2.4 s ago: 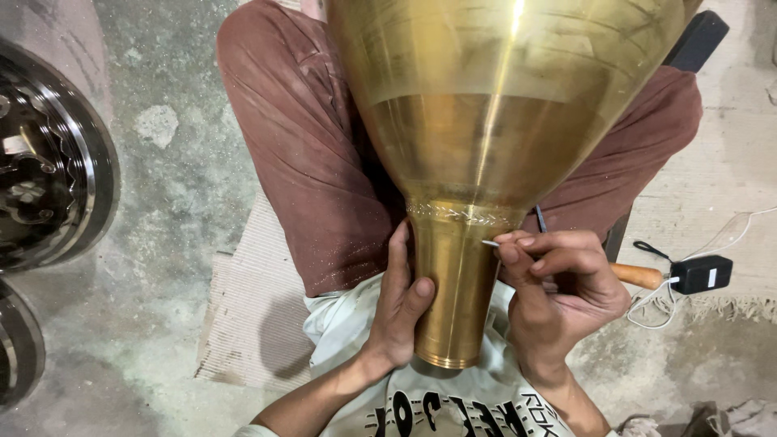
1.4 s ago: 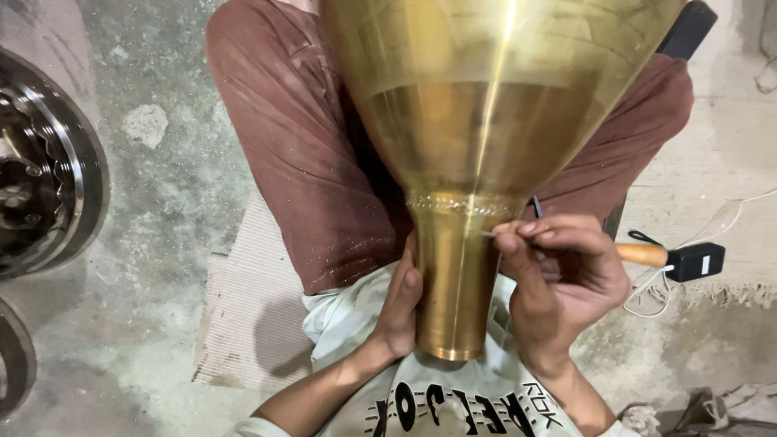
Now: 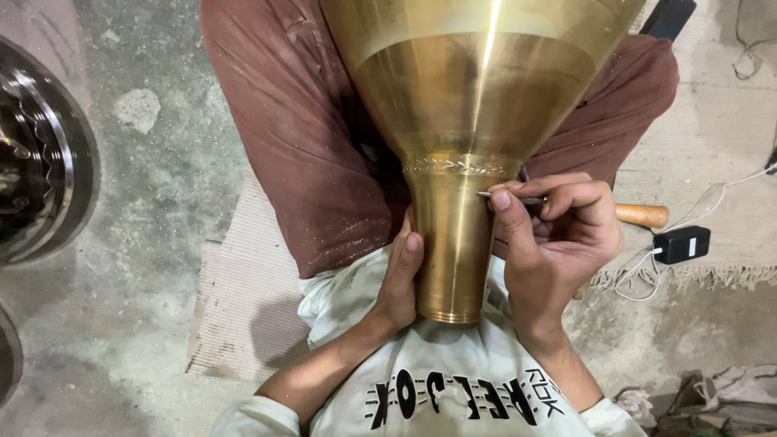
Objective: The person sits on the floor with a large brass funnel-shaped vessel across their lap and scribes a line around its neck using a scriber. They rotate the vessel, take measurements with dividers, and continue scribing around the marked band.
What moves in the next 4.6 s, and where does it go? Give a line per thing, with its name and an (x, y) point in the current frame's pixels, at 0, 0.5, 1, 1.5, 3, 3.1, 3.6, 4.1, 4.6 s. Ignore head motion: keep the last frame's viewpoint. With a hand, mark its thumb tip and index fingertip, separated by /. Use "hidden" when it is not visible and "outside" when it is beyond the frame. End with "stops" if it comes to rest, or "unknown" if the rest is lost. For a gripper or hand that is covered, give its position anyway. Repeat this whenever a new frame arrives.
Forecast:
scriber with orange wooden handle: (577, 206) (572, 205) (570, 200) (569, 194) (557, 222) (557, 227) (553, 229) (552, 239) (547, 245)
left hand: (412, 232)/(439, 192) (412, 230)/(435, 189) (414, 226)/(431, 184) (415, 221)/(438, 181) (414, 214)/(445, 187) (412, 215)/(445, 188) (413, 211)/(444, 183) stops
right hand: (504, 189)/(539, 217) (499, 184)/(537, 217) (497, 187)/(541, 217) (498, 188)/(545, 209) (491, 221)/(538, 233) (491, 225)/(540, 238) (488, 226)/(537, 239) (488, 235)/(535, 250) (485, 244)/(531, 257)

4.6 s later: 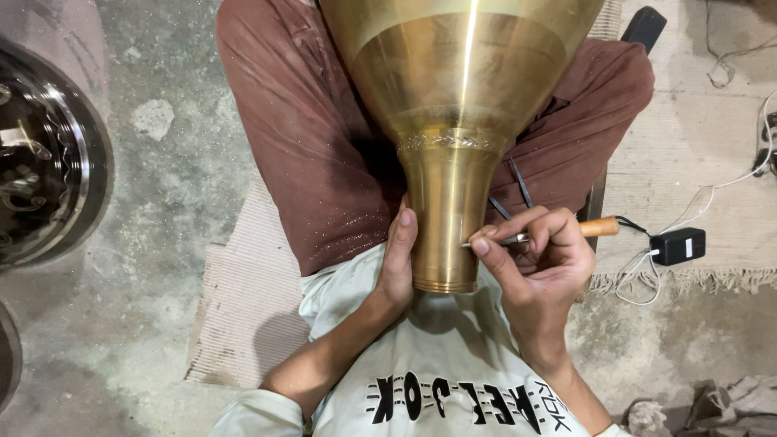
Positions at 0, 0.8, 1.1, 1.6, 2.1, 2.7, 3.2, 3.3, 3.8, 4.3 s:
large brass funnel-shaped vessel: (459, 76) (458, 78) (456, 78) (457, 76) (473, 88) (466, 70) (466, 70) (466, 70) (478, 63) (482, 66)
scriber with orange wooden handle: (541, 235) (541, 242) (538, 249) (541, 244) (693, 225) (622, 257) hidden hidden hidden hidden
black metal dividers: (516, 198) (516, 198) (516, 198) (516, 198) (516, 198) (516, 198) (516, 198) (516, 198) (518, 183) (576, 198)
left hand: (405, 210)/(436, 185) (405, 206)/(438, 190) (405, 204)/(437, 190) (398, 216)/(425, 185) (399, 221)/(415, 205) (376, 211)/(431, 216) (371, 207)/(413, 219) (382, 207)/(419, 219) (470, 228)/(473, 217) (474, 235)/(470, 220)
right hand: (481, 238)/(527, 249) (481, 243)/(525, 256) (479, 254)/(523, 265) (496, 255)/(530, 263) (647, 215)/(672, 215) (585, 252)/(591, 242) (584, 230)/(585, 225) (606, 206)/(607, 205) (550, 221)/(565, 202) (638, 211)/(646, 197)

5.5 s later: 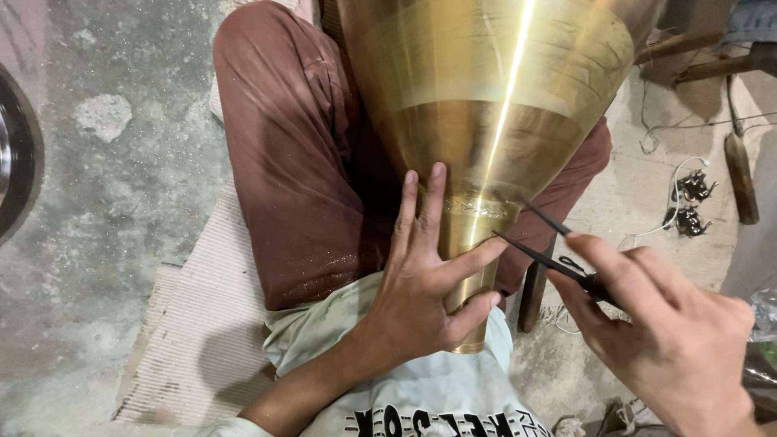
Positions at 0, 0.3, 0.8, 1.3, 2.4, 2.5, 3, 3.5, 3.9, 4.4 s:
large brass funnel-shaped vessel: (486, 127) (485, 118) (492, 105) (504, 100) (501, 104) (503, 105) (478, 119) (463, 126) (451, 123) (448, 125)
black metal dividers: (561, 255) (493, 264) (422, 239) hidden (456, 229) (490, 224) (530, 266) (541, 243) (567, 240) (547, 237)
left hand: (495, 300)/(502, 246) (460, 294)/(404, 217) (495, 306)/(478, 238) (506, 314)/(486, 223) (499, 311)/(482, 233) (493, 297)/(463, 228) (461, 238)/(474, 210) (438, 318)/(435, 219) (407, 315)/(402, 222) (398, 316)/(383, 223)
right hand: (564, 281)/(580, 238) (586, 250)/(506, 244) (545, 175)/(544, 149) (546, 183)/(543, 154) (578, 195)/(560, 171) (641, 223)/(547, 206) (568, 274)/(504, 245) (502, 243)/(467, 217) (475, 236)/(461, 221) (467, 233)/(452, 220)

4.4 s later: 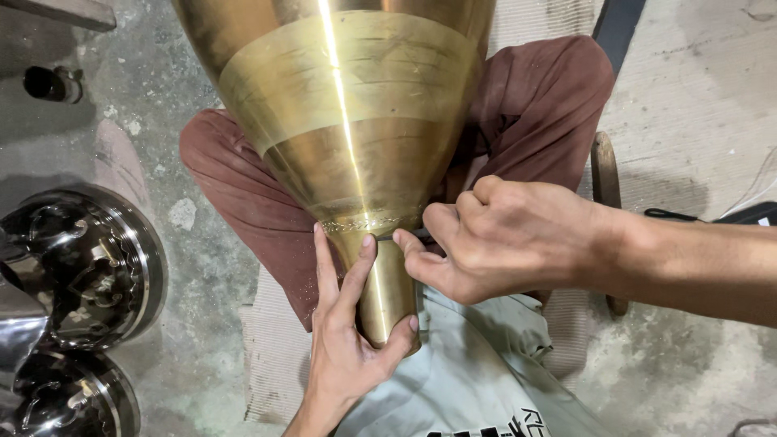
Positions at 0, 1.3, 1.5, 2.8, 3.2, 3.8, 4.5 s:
large brass funnel-shaped vessel: (358, 140) (358, 131) (359, 137) (382, 136) (398, 102) (402, 119) (391, 135)
black metal dividers: (415, 233) (490, 230) (534, 214) hidden (467, 226) stops
left hand: (412, 322)/(368, 238) (414, 313)/(340, 228) (415, 318)/(322, 234) (392, 342)/(332, 264) (371, 327)/(415, 266) (396, 306)/(452, 238) (383, 294)/(434, 238)
right hand: (437, 229)/(418, 221) (480, 229)/(482, 183) (500, 228)/(523, 188) unknown

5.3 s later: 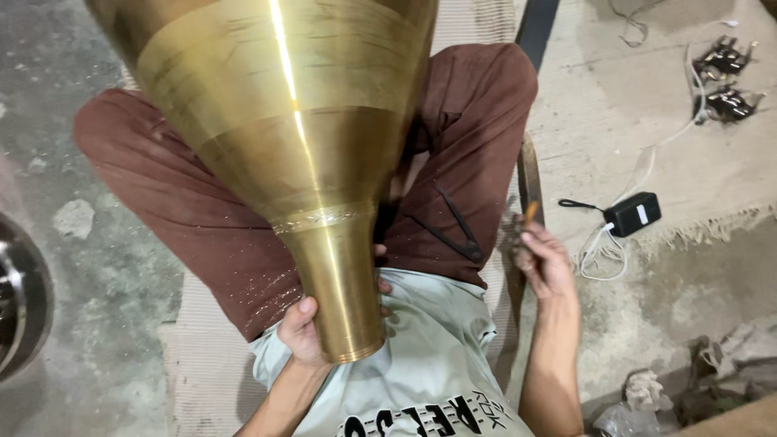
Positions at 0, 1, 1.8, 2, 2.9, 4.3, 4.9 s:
large brass funnel-shaped vessel: (295, 134) (356, 132) (358, 138) (356, 138) (352, 140) stops
scriber with orange wooden handle: (527, 231) (399, 234) (390, 241) (388, 241) (388, 236) (392, 238) (395, 240)
left hand: (309, 300)/(364, 242) (349, 297)/(383, 235) (353, 297)/(383, 234) (350, 297)/(384, 233) (346, 298)/(383, 231) (343, 293)/(378, 236) (345, 289)/(372, 238)
right hand: (519, 223)/(515, 207) (413, 224)/(453, 174) (405, 224)/(424, 232) (402, 225)/(425, 240) (402, 225)/(415, 217) (395, 225)/(433, 246) (396, 226)/(435, 248)

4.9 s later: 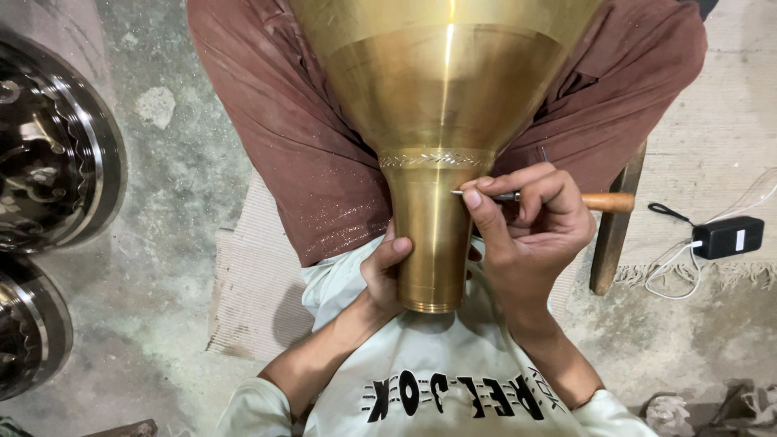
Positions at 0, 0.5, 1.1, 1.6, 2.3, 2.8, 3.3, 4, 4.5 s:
large brass funnel-shaped vessel: (442, 83) (442, 77) (442, 74) (443, 68) (441, 65) stops
scriber with orange wooden handle: (544, 198) (542, 197) (540, 198) (539, 198) (533, 213) (532, 213) (530, 224) (530, 240) (527, 245)
left hand: (401, 239)/(433, 195) (402, 240)/(446, 192) (404, 232)/(453, 190) (406, 225)/(451, 184) (402, 220)/(440, 184) (401, 218)/(441, 183) (401, 220)/(456, 180) stops
right hand: (477, 188)/(514, 220) (476, 188)/(519, 211) (472, 194)/(518, 213) (472, 194)/(521, 213) (469, 211)/(515, 229) (469, 212)/(515, 232) (466, 225)/(517, 247) (469, 241)/(515, 263) (463, 250)/(513, 272)

